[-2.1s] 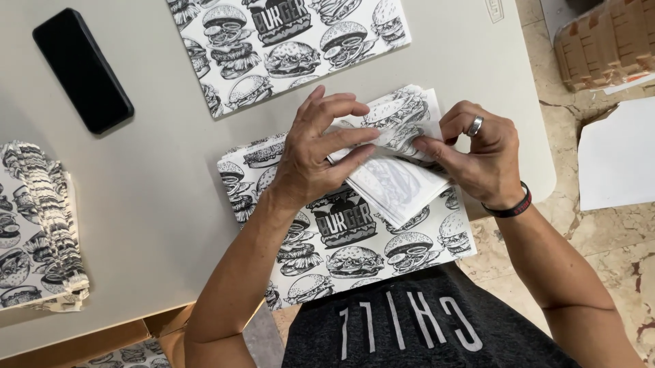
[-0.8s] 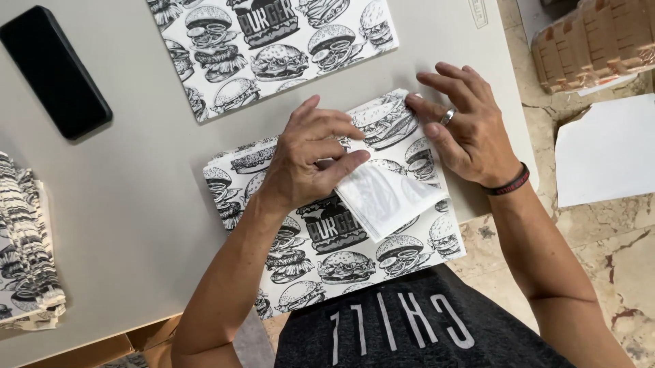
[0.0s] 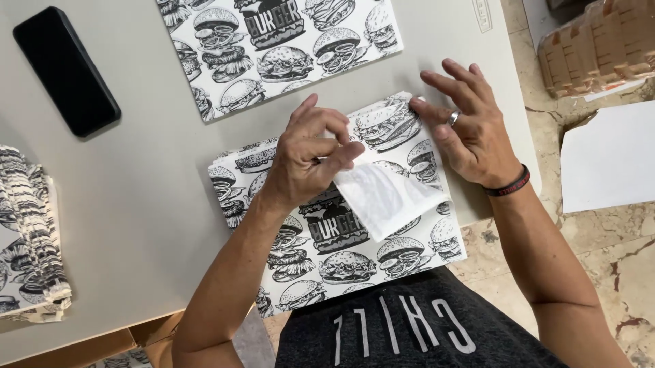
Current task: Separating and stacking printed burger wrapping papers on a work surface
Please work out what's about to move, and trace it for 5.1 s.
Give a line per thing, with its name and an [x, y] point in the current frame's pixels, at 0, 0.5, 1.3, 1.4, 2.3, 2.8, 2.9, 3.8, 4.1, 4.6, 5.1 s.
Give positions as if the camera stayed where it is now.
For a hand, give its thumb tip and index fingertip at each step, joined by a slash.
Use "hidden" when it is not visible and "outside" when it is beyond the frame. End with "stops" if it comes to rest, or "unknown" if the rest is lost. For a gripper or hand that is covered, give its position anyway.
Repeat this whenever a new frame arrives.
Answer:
left hand: [360, 155]/[346, 171] [364, 155]/[353, 147] [364, 155]/[348, 151] [365, 154]/[346, 124] [354, 148]/[345, 149] [362, 147]/[344, 157] [362, 143]/[338, 160] [363, 150]/[354, 135] [366, 156]/[365, 129] [367, 161]/[362, 157] [360, 152]/[363, 144]
right hand: [440, 129]/[413, 105] [449, 139]/[423, 90] [445, 139]/[412, 101] [453, 131]/[418, 100] [452, 128]/[418, 108] [430, 136]/[398, 115] [429, 140]/[397, 118] [413, 147]/[429, 147] [407, 152]/[430, 155] [400, 160]/[428, 156] [413, 150]/[423, 155]

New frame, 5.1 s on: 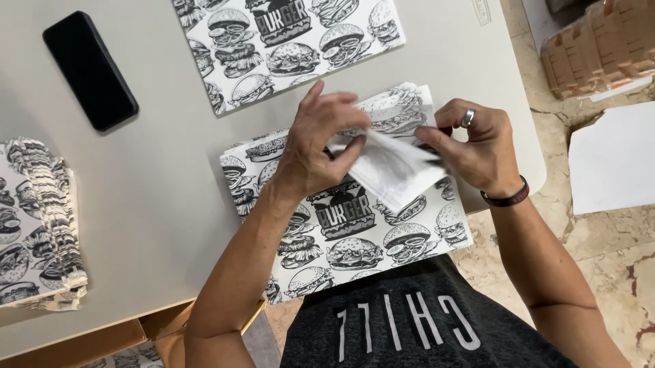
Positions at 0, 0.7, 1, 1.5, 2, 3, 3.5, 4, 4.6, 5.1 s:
left hand: [365, 138]/[369, 127] [369, 142]/[356, 150] [370, 144]/[351, 150] [369, 154]/[353, 152] [371, 143]/[357, 139] [351, 117]/[355, 129] [370, 137]/[348, 144] [370, 139]/[353, 137] [368, 134]/[366, 110] [376, 141]/[379, 129]
right hand: [417, 134]/[426, 139] [429, 126]/[412, 94] [433, 121]/[407, 96] [449, 116]/[419, 92] [442, 127]/[409, 96] [450, 126]/[411, 123] [433, 119]/[403, 99] [424, 122]/[433, 122] [412, 134]/[429, 135] [404, 146]/[427, 142]

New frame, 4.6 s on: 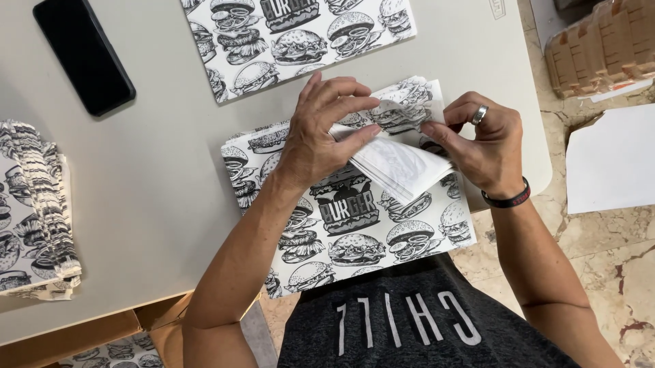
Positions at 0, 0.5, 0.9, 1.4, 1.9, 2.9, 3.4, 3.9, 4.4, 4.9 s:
left hand: [376, 129]/[376, 103] [385, 136]/[390, 124] [382, 143]/[380, 139] [380, 134]/[379, 94] [364, 126]/[375, 133] [384, 145]/[367, 97] [377, 134]/[359, 140] [379, 136]/[359, 137] [378, 130]/[373, 87] [375, 129]/[357, 146]
right hand: [422, 130]/[440, 131] [413, 142]/[438, 139] [415, 153]/[430, 135] [444, 128]/[442, 133] [478, 138]/[442, 99] [468, 110]/[438, 81] [448, 119]/[421, 91] [436, 122]/[444, 126] [425, 134]/[445, 142] [443, 114]/[427, 90]

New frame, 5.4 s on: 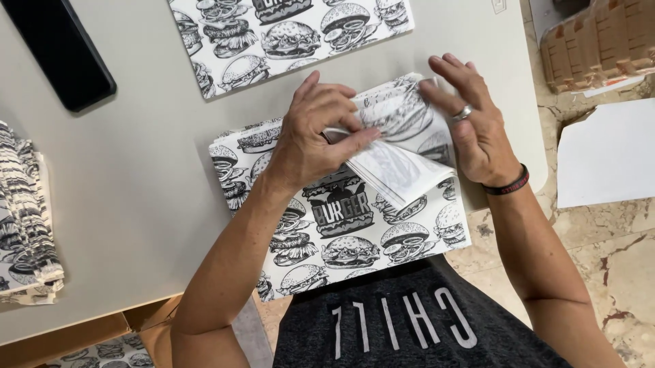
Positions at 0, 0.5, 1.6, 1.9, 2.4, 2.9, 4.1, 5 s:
left hand: [374, 139]/[359, 132] [374, 132]/[350, 143] [374, 130]/[351, 138] [372, 132]/[350, 138] [362, 119]/[365, 119] [374, 135]/[393, 122] [372, 132]/[378, 110] [373, 131]/[389, 121]
right hand: [458, 123]/[425, 87] [445, 116]/[419, 90] [448, 119]/[409, 101] [478, 113]/[448, 81] [464, 149]/[422, 142] [436, 151]/[413, 132] [427, 144]/[426, 127] [437, 149]/[421, 137]

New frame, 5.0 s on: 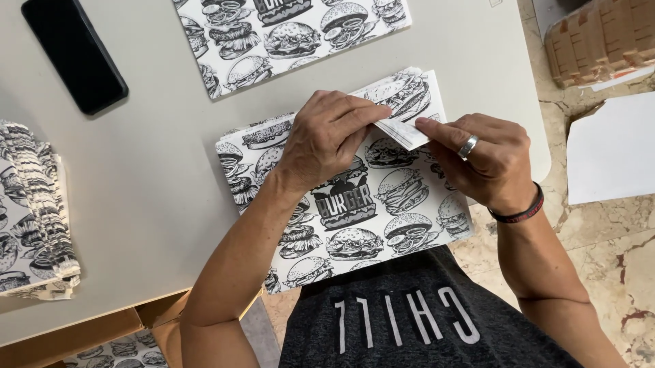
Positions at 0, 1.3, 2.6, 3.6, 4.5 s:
left hand: [373, 122]/[388, 112] [375, 125]/[392, 118] [374, 112]/[361, 126] [371, 111]/[363, 115] [364, 124]/[363, 128]
right hand: [435, 137]/[418, 125] [442, 124]/[435, 110] [447, 103]/[407, 87] [481, 91]/[432, 73] [470, 93]/[433, 76]

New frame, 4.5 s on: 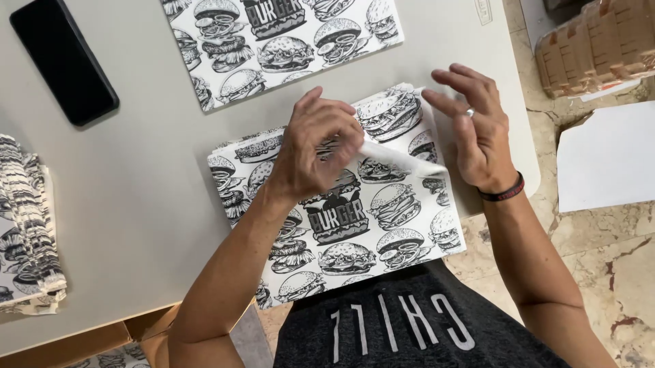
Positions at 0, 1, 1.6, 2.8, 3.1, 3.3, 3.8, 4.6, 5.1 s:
left hand: [357, 143]/[357, 146] [368, 136]/[353, 150] [372, 141]/[360, 109] [373, 139]/[351, 147] [373, 143]/[357, 137] [367, 140]/[349, 145] [374, 138]/[352, 144] [372, 137]/[353, 142] [370, 132]/[347, 146]
right hand: [461, 116]/[425, 97] [440, 114]/[411, 98] [471, 112]/[424, 98] [442, 115]/[410, 103] [476, 115]/[426, 90] [470, 112]/[418, 102] [445, 127]/[403, 114] [445, 127]/[406, 109] [451, 115]/[414, 104]

